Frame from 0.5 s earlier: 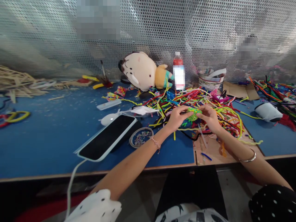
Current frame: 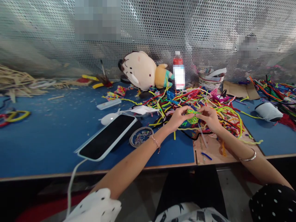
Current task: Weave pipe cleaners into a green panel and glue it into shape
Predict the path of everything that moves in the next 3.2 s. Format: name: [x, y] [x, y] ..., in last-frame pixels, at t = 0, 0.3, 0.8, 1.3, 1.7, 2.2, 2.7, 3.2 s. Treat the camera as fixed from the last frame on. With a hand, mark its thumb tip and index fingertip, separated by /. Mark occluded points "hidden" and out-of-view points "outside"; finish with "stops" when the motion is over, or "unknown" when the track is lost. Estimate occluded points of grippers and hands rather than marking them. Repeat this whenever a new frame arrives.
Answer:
left hand: [196, 114]/[194, 113] [195, 113]/[193, 113] [197, 113]/[193, 113] [196, 112]/[192, 112] [197, 113]/[193, 114] [197, 115]/[194, 114] [197, 115]/[194, 114] [193, 111]/[189, 110]

